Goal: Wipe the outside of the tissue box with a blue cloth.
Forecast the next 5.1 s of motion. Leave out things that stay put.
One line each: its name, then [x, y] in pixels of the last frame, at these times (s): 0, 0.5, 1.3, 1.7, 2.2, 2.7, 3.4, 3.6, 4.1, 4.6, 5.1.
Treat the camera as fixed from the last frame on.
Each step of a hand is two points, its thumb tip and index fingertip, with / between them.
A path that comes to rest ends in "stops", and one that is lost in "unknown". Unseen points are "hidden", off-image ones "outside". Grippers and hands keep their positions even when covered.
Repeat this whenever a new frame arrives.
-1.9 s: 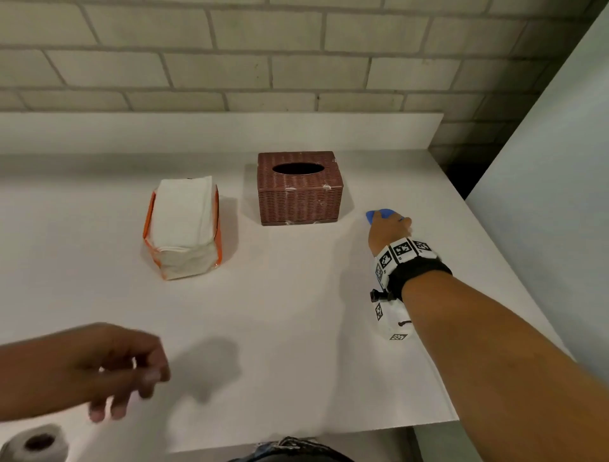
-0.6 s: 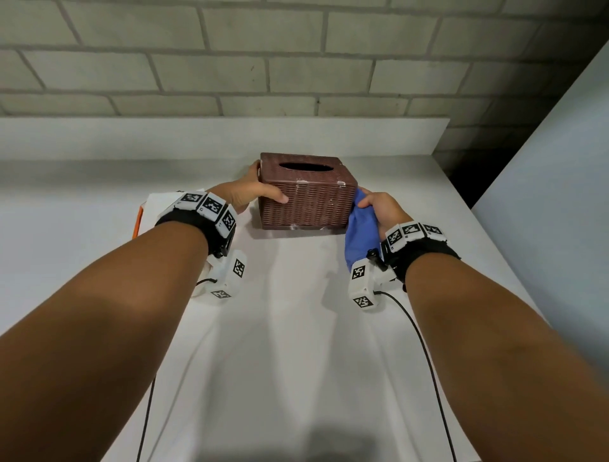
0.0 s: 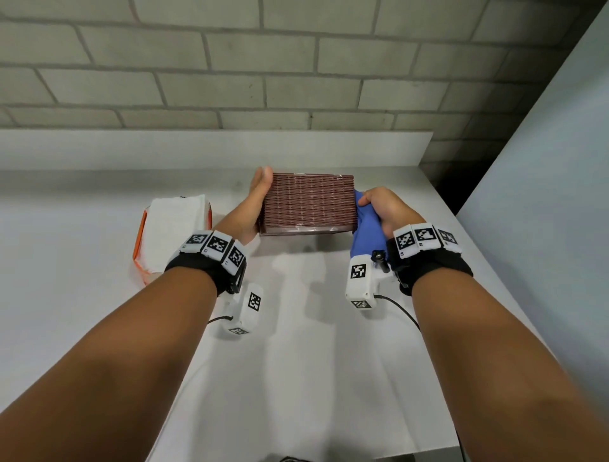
brown woven tissue box: [308, 203] [299, 208] [321, 201] [313, 203] [316, 198] [309, 197] [306, 199] [302, 200] [301, 202] [313, 194] [320, 185]
flat dark brown lid: hidden hidden hidden hidden hidden hidden hidden hidden [301, 230] [317, 221] [317, 220]
blue cloth: [367, 229] [320, 198] [308, 197] [314, 196] [314, 192] [344, 188] [350, 186] [339, 187] [341, 187] [365, 229] [363, 197]
left hand: [281, 168]/[271, 176] [274, 179]/[278, 182] [272, 171]/[281, 175] [256, 170]/[287, 182] [277, 170]/[292, 175] [278, 172]/[282, 180] [284, 174]/[282, 179] [284, 176]/[281, 180] [277, 174]/[281, 185] [270, 174]/[292, 184] [318, 196]/[291, 155]
right hand: [361, 205]/[349, 205] [311, 181]/[315, 147] [276, 193]/[286, 163] [286, 190]/[299, 162] [292, 178]/[303, 154] [330, 170]/[349, 154] [324, 171]/[342, 151] [315, 171]/[325, 148] [319, 169]/[328, 147] [361, 177]/[341, 187] [369, 143]/[362, 144]

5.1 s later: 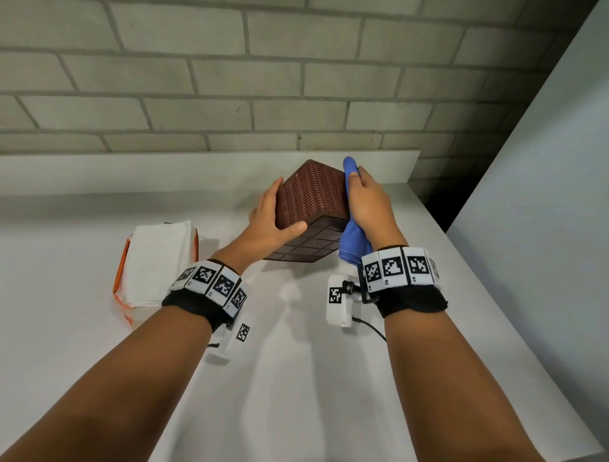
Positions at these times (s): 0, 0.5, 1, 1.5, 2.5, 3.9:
brown woven tissue box: [309, 208] [299, 218] [298, 225] [299, 226] [255, 232] [267, 230]
flat dark brown lid: [306, 245] [297, 258] [300, 255] [300, 252] [244, 255] [263, 262]
blue cloth: [352, 221] [346, 206] [329, 217] [328, 215] [270, 230] [309, 231]
left hand: [306, 222]/[278, 179] [311, 242]/[291, 179] [305, 231]/[280, 184] [283, 199]/[277, 182] [255, 196]/[223, 200] [251, 222]/[247, 212]
right hand: [356, 168]/[350, 167] [315, 189]/[326, 166] [323, 183]/[323, 163] [320, 184]/[323, 165] [268, 201]/[276, 176] [310, 200]/[320, 184]

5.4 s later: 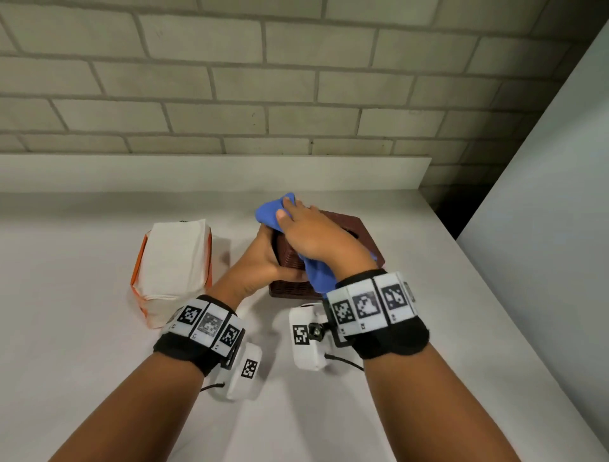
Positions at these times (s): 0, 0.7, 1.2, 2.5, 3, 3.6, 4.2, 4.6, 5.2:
brown woven tissue box: [324, 253] [313, 261] [307, 263] [295, 213] [319, 216] [308, 228] [305, 243] [317, 236] [315, 237]
flat dark brown lid: hidden hidden hidden [296, 248] [320, 233] [308, 228] [305, 228] [319, 221] [318, 219]
blue cloth: [304, 244] [333, 239] [336, 235] [352, 236] [381, 250] [356, 234] [350, 225] [368, 229] [361, 222]
left hand: [310, 277]/[295, 218] [301, 276]/[295, 219] [293, 276]/[290, 222] [259, 197]/[277, 199] [289, 188]/[285, 158] [271, 195]/[280, 195] [266, 203]/[284, 221] [299, 268]/[287, 194] [312, 268]/[272, 184]
right hand: [280, 213]/[286, 198] [289, 214]/[286, 199] [284, 218]/[275, 204] [340, 195]/[322, 196] [360, 192]/[341, 211] [362, 193]/[386, 184] [346, 197]/[360, 185] [367, 191]/[356, 210] [358, 191]/[370, 179]

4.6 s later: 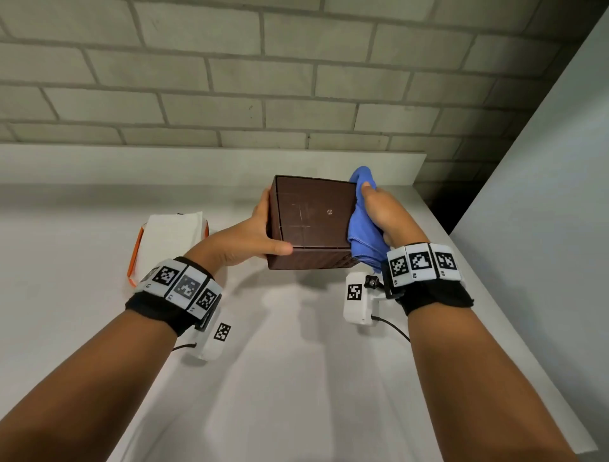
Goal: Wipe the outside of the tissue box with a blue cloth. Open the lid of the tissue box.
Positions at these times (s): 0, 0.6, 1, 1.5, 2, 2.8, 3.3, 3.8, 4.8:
brown woven tissue box: [314, 229] [313, 229] [323, 234] [307, 239] [303, 244] [308, 251] [290, 254] [289, 254] [300, 245]
flat dark brown lid: [316, 213] [316, 211] [338, 214] [310, 216] [301, 215] [307, 230] [285, 230] [278, 230] [295, 195]
blue cloth: [364, 221] [358, 214] [324, 219] [352, 225] [340, 227] [384, 283] stops
left hand: [297, 259]/[284, 187] [310, 259]/[269, 177] [309, 262]/[272, 187] [294, 264]/[270, 190] [293, 266]/[271, 194] [282, 279]/[264, 211] [280, 277]/[263, 210] [277, 278]/[268, 209] [273, 274]/[256, 211]
right hand: [364, 184]/[353, 203] [355, 184]/[366, 172] [284, 204]/[293, 180] [341, 199]/[340, 190] [315, 201]/[319, 188] [365, 230]/[368, 207] [294, 267]/[285, 201] [289, 267]/[269, 203] [275, 206]/[300, 123]

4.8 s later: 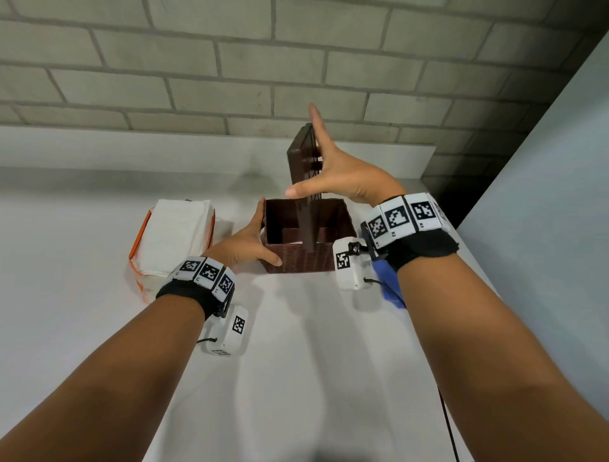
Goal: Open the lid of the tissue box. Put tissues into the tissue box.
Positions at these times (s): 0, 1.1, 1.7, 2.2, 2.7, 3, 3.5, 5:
flat dark brown lid: [305, 183] [309, 314] [306, 316] stops
stack of white tissues: [174, 237] [174, 237] [174, 237] [174, 237] [174, 237] [174, 237] [177, 233] [170, 205]
left hand: [279, 264]/[263, 200] [276, 264]/[262, 204] [277, 262]/[261, 208] [267, 251]/[255, 207] [144, 250]/[140, 241] [141, 261]/[134, 264] [136, 280]/[138, 282] [135, 253]/[131, 273]
right hand: [284, 194]/[311, 110] [323, 325]/[350, 283] [323, 338]/[343, 301] [297, 306]/[307, 272] [192, 248]/[189, 215] [162, 274]/[164, 244] [152, 264]/[163, 245] [180, 207]/[201, 196]

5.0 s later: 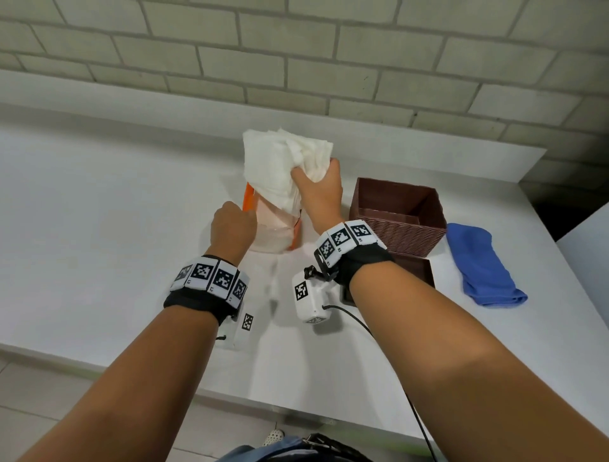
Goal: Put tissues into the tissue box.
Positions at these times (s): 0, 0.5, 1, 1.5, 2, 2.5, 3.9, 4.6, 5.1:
stack of white tissues: [284, 168] [346, 139] [389, 159] [405, 164] [399, 185] [401, 198] [387, 201] [397, 203] [397, 203]
left hand: [249, 204]/[241, 221] [324, 128]/[323, 148] [357, 132]/[388, 136] [374, 138]/[388, 145] [377, 165]/[370, 169] [377, 180]/[371, 179] [316, 195]/[314, 190] [250, 215]/[244, 232] [244, 215]/[248, 231]
right hand: [295, 169]/[310, 163] [373, 152]/[363, 143] [403, 169]/[454, 163] [411, 178]/[442, 170] [422, 177]/[426, 183] [419, 192]/[420, 194] [368, 212]/[390, 202] [282, 215]/[285, 207] [261, 231]/[269, 220]

